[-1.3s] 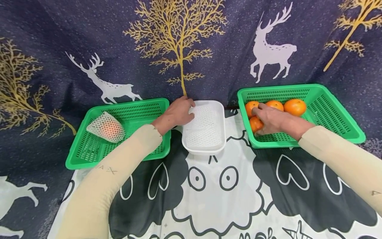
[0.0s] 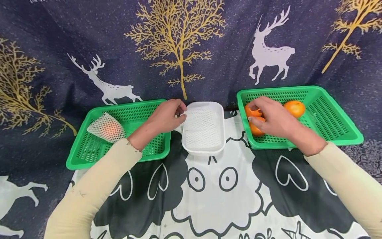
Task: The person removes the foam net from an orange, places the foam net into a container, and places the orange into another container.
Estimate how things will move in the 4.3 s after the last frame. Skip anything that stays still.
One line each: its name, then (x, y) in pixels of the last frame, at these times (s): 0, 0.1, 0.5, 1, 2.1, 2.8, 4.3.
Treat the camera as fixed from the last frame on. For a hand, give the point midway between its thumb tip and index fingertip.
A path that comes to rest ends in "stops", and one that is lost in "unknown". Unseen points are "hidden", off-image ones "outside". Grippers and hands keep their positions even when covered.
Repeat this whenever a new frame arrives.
white foam net: (106, 127) (106, 127) (106, 127) (106, 127) (106, 127) (112, 132) (115, 130)
left hand: (185, 114) (184, 115) (176, 118) (165, 123) (134, 118) (115, 112) (110, 125)
right hand: (250, 114) (246, 115) (224, 123) (198, 138) (164, 151) (156, 156) (157, 157)

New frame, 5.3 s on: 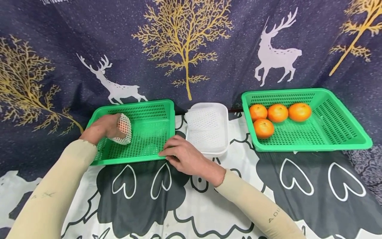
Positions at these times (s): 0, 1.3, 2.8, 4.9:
orange: (121, 126) (129, 117) (167, 120) (191, 133)
white foam net: (122, 129) (131, 117) (167, 121) (189, 135)
left hand: (121, 124) (126, 113) (166, 119) (188, 133)

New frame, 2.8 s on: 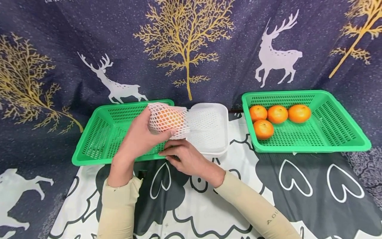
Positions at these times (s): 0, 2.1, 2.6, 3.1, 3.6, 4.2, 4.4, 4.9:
orange: (168, 120) (192, 133) (189, 128) (191, 129) (194, 127) (197, 130) stops
white foam net: (168, 121) (191, 135) (188, 131) (190, 130) (192, 129) (195, 132) stops
left hand: (167, 119) (189, 133) (188, 129) (191, 129) (192, 128) stops

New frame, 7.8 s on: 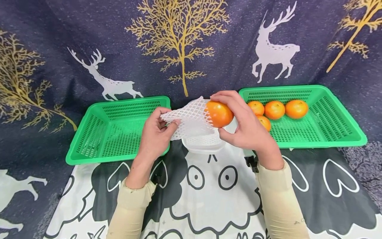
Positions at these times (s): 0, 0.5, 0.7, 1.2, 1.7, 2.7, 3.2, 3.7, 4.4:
orange: (219, 114) (223, 110) (227, 111) (244, 112) (264, 109) (280, 113) (281, 119) (279, 123) (280, 126)
white foam net: (190, 119) (188, 118) (192, 121) (203, 128) (206, 129) (205, 131) stops
left hand: (175, 118) (175, 116) (179, 117) (191, 120) stops
right hand: (216, 115) (220, 111) (223, 113) (241, 114) (259, 109) (277, 115) (281, 120) (281, 124) (280, 128)

